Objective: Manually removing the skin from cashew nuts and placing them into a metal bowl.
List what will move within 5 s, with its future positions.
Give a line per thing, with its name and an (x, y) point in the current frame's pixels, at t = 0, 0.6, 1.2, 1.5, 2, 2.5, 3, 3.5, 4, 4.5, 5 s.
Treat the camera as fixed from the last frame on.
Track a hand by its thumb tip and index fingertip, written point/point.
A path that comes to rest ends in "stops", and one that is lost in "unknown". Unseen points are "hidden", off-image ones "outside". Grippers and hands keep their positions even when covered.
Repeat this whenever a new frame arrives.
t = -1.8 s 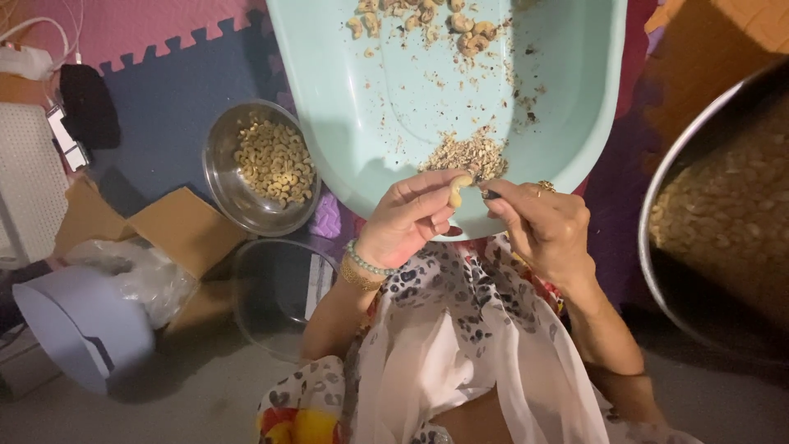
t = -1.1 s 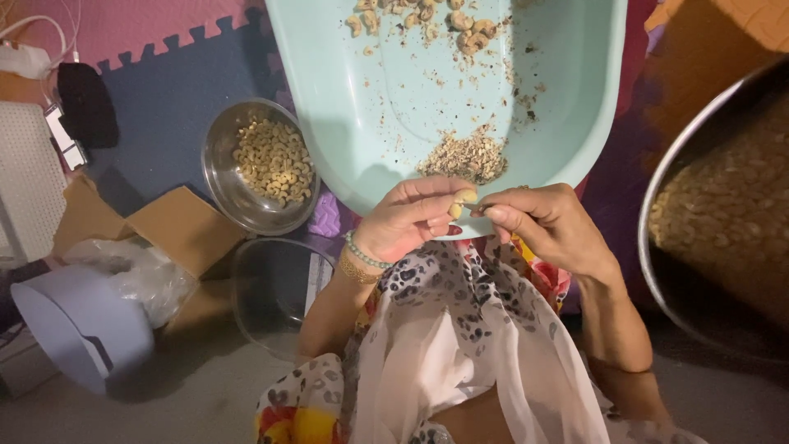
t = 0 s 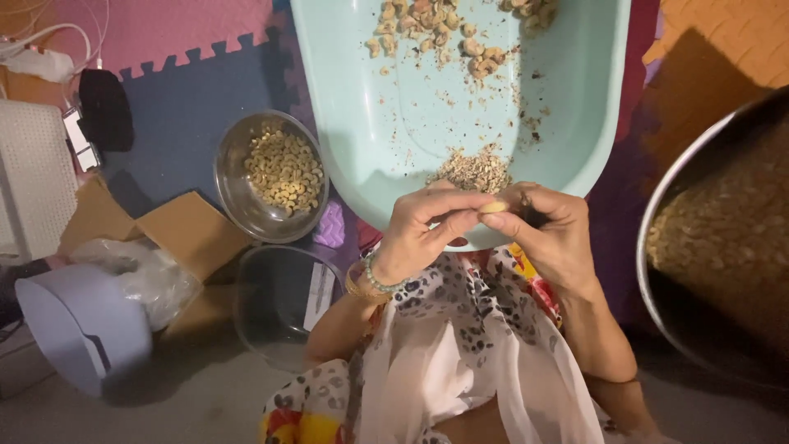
small peeling knife: (525, 212) (524, 192) (544, 184) (548, 181) (562, 157) (514, 165) (503, 179) (501, 181) (496, 179) (495, 176) (498, 169)
cashew nut: (493, 207) (459, 195) hidden hidden hidden hidden hidden hidden hidden hidden hidden
cashew nut: hidden hidden hidden hidden (463, 58) (486, 162) (480, 157) (480, 161) (478, 165) (479, 161) (470, 166)
left hand: (473, 211)/(487, 195) (446, 202)/(461, 189) (356, 55)/(355, 27) outside (465, 79)/(471, 47) (478, 184)/(484, 145) (468, 177)/(472, 148) (469, 180)/(472, 153) (469, 185)/(467, 158) (474, 181)/(466, 154) (470, 185)/(463, 161)
right hand: (487, 220)/(491, 214) (490, 199)/(488, 207) (513, 178)/(518, 180) (517, 180)/(518, 172) (528, 156)/(532, 131) (516, 168)/(498, 140) (509, 186)/(499, 167) (507, 185)/(496, 173) (503, 181)/(495, 168) (496, 181)/(492, 170) (504, 161)/(503, 146)

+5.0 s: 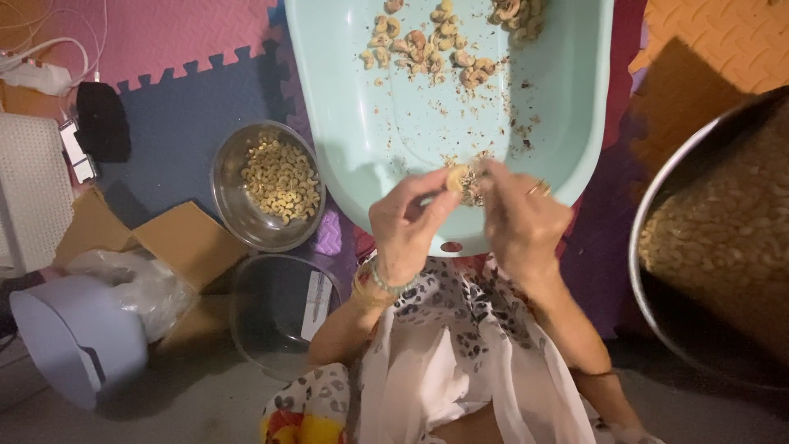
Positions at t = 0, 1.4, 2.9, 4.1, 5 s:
small peeling knife: (483, 180) (476, 191) (480, 206) (505, 199) (481, 220)
cashew nut: (456, 178) (454, 176) (462, 190) (466, 202) (464, 203)
left hand: (457, 196)/(449, 173) (453, 195)/(448, 170) (454, 207)/(450, 182) (452, 205)/(462, 190) (456, 218)/(460, 185)
right hand: (489, 172)/(488, 158) (479, 195)/(475, 182) (487, 212)/(480, 199) (476, 200)/(477, 186) (487, 229)/(475, 220)

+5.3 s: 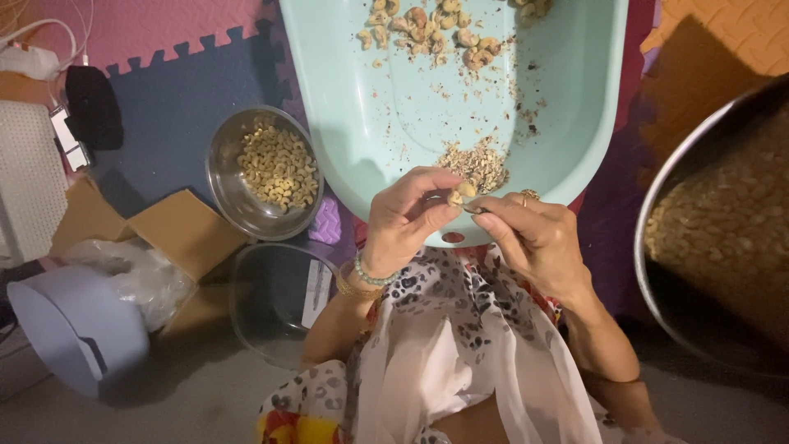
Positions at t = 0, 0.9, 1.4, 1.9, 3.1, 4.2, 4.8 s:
small peeling knife: (478, 210) (476, 195) (491, 189) (478, 195) (482, 193) (473, 192) (466, 191)
cashew nut: (462, 192) (457, 185) (452, 181) (452, 182) (454, 184) (444, 173) (446, 167)
left hand: (455, 209)/(456, 177) (453, 203)/(449, 176) (444, 187)/(452, 172) (450, 187)/(450, 176) (444, 197)/(442, 179) (434, 185)/(432, 168) (440, 186)/(433, 174)
right hand: (486, 217)/(474, 209) (483, 197)/(480, 187) (493, 190)/(477, 185) (476, 184)/(460, 178) (489, 199)/(478, 182) (479, 198)/(470, 180) (471, 199)/(467, 183)

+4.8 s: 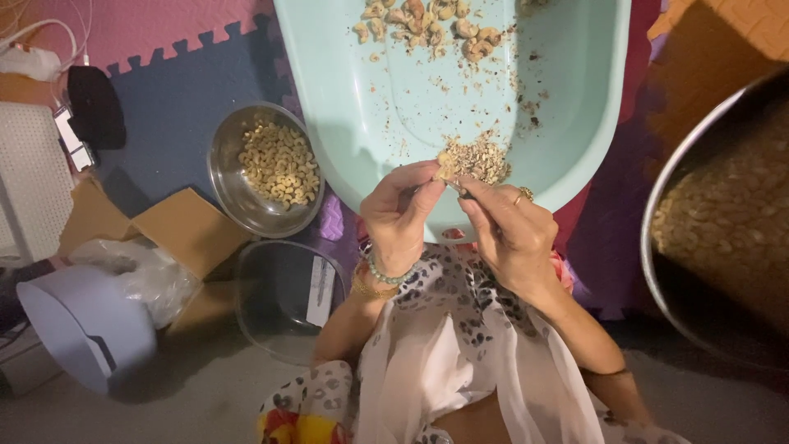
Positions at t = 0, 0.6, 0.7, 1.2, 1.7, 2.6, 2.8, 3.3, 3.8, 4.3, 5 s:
small peeling knife: (464, 191) (462, 189) (462, 190) (462, 185) (498, 186) (473, 194) (473, 192) (493, 189) (482, 192) (475, 190) (472, 195)
cashew nut: (444, 166) (441, 165) (442, 165) (441, 167) (460, 180) (453, 178) (452, 179) (453, 183) (450, 172) (452, 176) (450, 178)
left hand: (437, 186)/(431, 174) (438, 182)/(431, 174) (437, 182)/(432, 174) (436, 184)/(430, 174) (451, 195)/(449, 177) (451, 188)/(432, 179) (447, 189)/(427, 177) (447, 195)/(442, 173) (442, 188)/(438, 169) (445, 191)/(437, 178) (443, 193)/(436, 183)
right hand: (469, 199)/(464, 183) (467, 198)/(462, 182) (466, 196)/(462, 182) (470, 183)/(466, 172) (464, 188)/(468, 168) (478, 199)/(471, 181) (483, 193)/(477, 177) (474, 189)/(475, 171) (485, 196)/(473, 176) (480, 193)/(470, 177) (477, 200)/(466, 186)

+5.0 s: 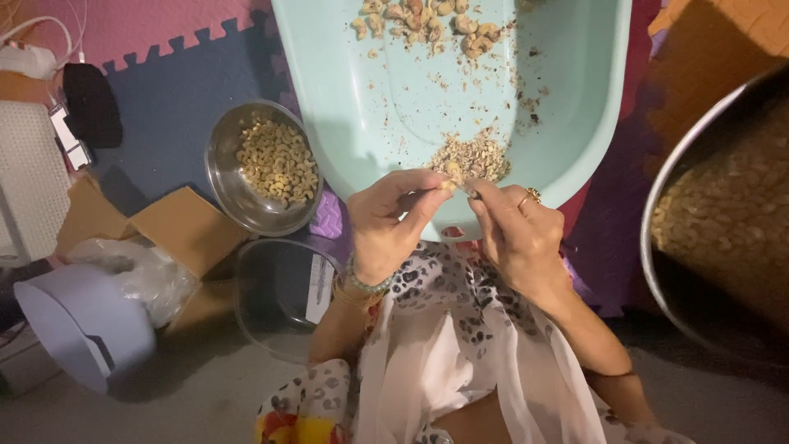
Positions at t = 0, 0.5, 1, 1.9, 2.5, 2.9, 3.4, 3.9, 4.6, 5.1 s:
small peeling knife: (473, 194) (506, 185) (477, 198) (494, 178) (472, 192) (478, 195) (499, 174) (473, 194) (476, 197) (503, 188)
cashew nut: (451, 176) (461, 191) (453, 179) (447, 181) (446, 175) (448, 177) (452, 185) (447, 177) (448, 184) (452, 190)
left hand: (444, 192)/(436, 182) (455, 201)/(456, 181) (448, 193)/(438, 174) (448, 200)/(436, 178) (447, 194)/(436, 173) (452, 196)/(436, 176) (452, 197)/(439, 179) (441, 193)/(434, 176) (451, 201)/(434, 182) (448, 203)/(439, 180)
right hand: (478, 198)/(467, 184) (475, 184)/(472, 178) (485, 202)/(473, 185) (496, 181)/(486, 164) (477, 195)/(468, 183) (481, 200)/(471, 188) (500, 180)/(490, 168) (477, 199)/(468, 189) (481, 200)/(473, 193) (479, 188)/(477, 169)

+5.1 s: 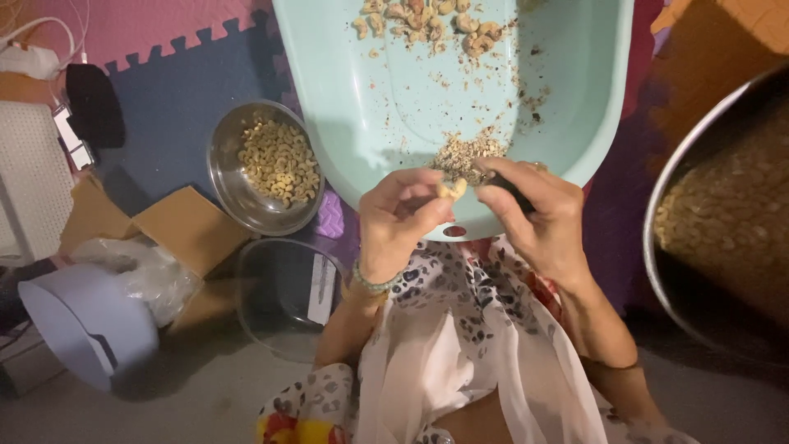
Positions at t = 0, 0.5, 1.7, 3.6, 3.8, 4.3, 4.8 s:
small peeling knife: (503, 186) (490, 183) (474, 200) (570, 142) (575, 139) (560, 148) (565, 143)
left hand: (448, 201)/(439, 178) (445, 192)/(447, 169) (433, 190)/(450, 179) unknown
right hand: (479, 187)/(477, 167) (492, 187)/(478, 172) (479, 206)/(470, 195) (565, 154)/(569, 136) (569, 153)/(572, 134) (555, 159)/(559, 141) (558, 157)/(563, 137)

